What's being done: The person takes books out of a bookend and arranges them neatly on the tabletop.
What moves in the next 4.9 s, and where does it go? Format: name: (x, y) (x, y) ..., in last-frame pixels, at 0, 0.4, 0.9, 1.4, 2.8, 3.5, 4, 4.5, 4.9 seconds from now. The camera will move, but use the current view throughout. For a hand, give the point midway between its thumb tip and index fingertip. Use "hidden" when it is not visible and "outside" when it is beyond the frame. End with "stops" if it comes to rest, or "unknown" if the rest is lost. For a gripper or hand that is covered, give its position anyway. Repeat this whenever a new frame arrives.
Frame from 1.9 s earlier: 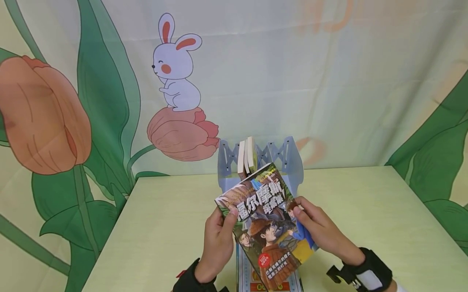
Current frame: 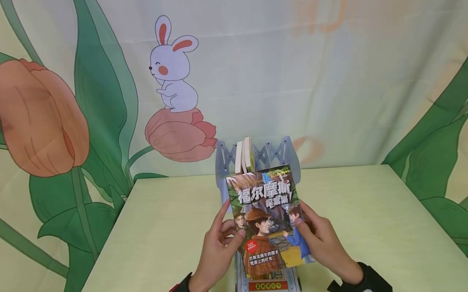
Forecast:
Sherlock Holmes cartoon-cover book: (269, 221) (267, 224) (266, 231) (266, 239) (268, 255) (266, 261) stops
left hand: (232, 206) (230, 207) (230, 212) (231, 217) (235, 231) (235, 237) stops
right hand: (284, 201) (282, 207) (280, 215) (280, 220) (279, 233) (277, 238) (277, 240) stops

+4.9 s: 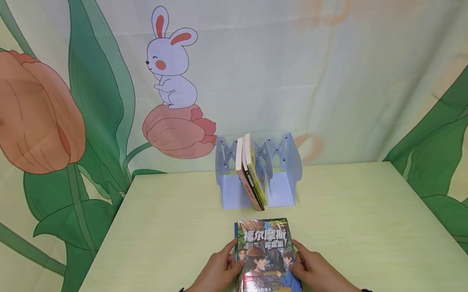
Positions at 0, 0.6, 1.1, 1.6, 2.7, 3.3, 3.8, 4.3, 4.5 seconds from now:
left hand: (236, 238) (231, 230) (234, 227) (236, 218) (235, 196) (234, 186) (233, 179) (233, 171) (234, 169)
right hand: (277, 240) (279, 230) (276, 226) (272, 225) stops

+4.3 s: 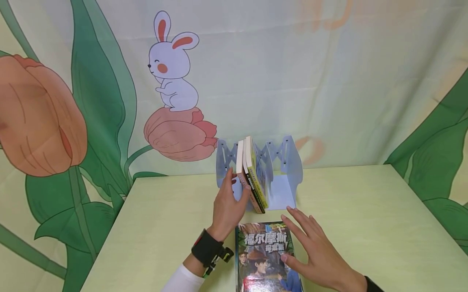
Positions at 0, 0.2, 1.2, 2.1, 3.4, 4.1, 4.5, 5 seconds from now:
peach and white illustrated book: (244, 176) (244, 176) (243, 176) (244, 176) (240, 172) (237, 167) (237, 165) (235, 163)

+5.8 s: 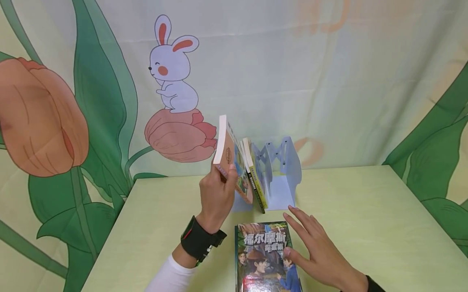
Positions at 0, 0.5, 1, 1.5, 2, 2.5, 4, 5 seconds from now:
peach and white illustrated book: (232, 160) (230, 159) (226, 158) (233, 163) (235, 173) (242, 187) (255, 230) (262, 239)
left hand: (226, 163) (222, 162) (217, 163) (219, 167) (221, 175) (225, 186) (231, 210) (232, 215)

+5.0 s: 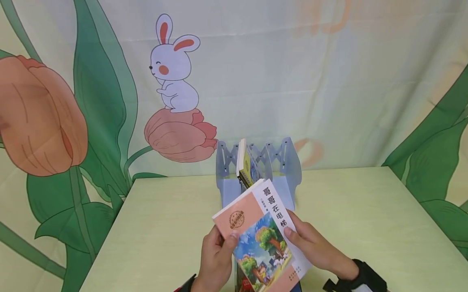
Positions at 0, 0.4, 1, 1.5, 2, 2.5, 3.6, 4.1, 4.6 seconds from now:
peach and white illustrated book: (262, 239) (262, 241) (264, 243) (265, 242) (265, 240) (270, 236) (269, 238) (269, 243) (268, 246)
right hand: (271, 208) (272, 209) (274, 210) (273, 214) (275, 214) (279, 210) (278, 213) (279, 216) (277, 219)

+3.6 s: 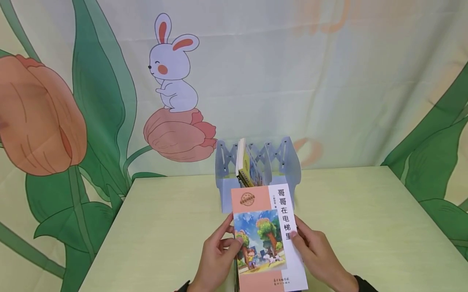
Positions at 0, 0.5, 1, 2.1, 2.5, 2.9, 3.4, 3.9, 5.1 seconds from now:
peach and white illustrated book: (268, 238) (268, 242) (267, 246) (267, 256) (267, 259) (267, 261) stops
left hand: (232, 215) (233, 216) (233, 218) (236, 229) (236, 231) (236, 233) (236, 236) (236, 237) (233, 234)
right hand: (277, 213) (278, 215) (276, 218) (275, 228) (274, 230) (274, 232) (273, 233) (273, 234) (272, 229)

